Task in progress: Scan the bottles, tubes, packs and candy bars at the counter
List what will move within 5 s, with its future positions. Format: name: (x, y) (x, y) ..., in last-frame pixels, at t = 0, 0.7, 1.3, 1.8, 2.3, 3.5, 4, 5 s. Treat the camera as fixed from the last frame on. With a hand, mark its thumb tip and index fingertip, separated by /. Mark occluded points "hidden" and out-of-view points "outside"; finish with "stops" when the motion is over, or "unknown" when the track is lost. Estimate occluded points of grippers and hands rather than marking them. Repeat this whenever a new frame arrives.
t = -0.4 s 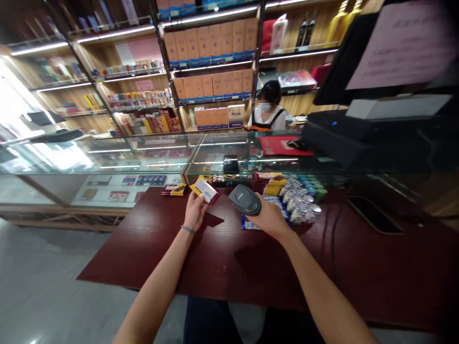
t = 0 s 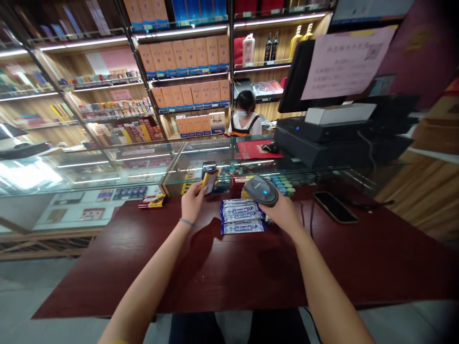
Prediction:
gray handheld barcode scanner: (262, 191) (293, 193) (284, 191) (239, 197) (214, 206) (214, 212) (235, 202) (284, 191)
red and yellow snack pack: (209, 181) (250, 180) (249, 178) hidden hidden hidden hidden hidden
red and yellow snack pack: hidden hidden hidden hidden (155, 200) (183, 198) (196, 187) (250, 177)
left hand: (206, 188)/(205, 183) (246, 186)/(253, 181) (248, 192)/(251, 179) (177, 205)/(179, 192) (161, 207)/(161, 196) (174, 202)/(176, 197) (192, 190)/(191, 189) (261, 181)/(261, 179)
right hand: (258, 202)/(262, 186) (288, 204)/(292, 189) (279, 202)/(282, 188) (236, 207)/(239, 193) (214, 217)/(215, 209) (217, 224)/(218, 213) (235, 214)/(237, 200) (282, 202)/(284, 190)

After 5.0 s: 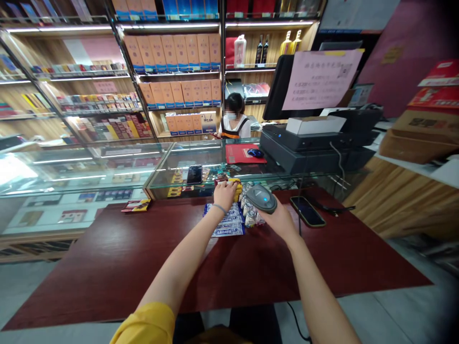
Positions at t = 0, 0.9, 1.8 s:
gray handheld barcode scanner: (261, 199) (204, 217) (188, 219)
left hand: (241, 188)/(241, 186) (145, 218)/(147, 207) (143, 209)/(141, 206)
right hand: (258, 209)/(261, 198) (203, 227)/(206, 217) (188, 230)/(190, 218)

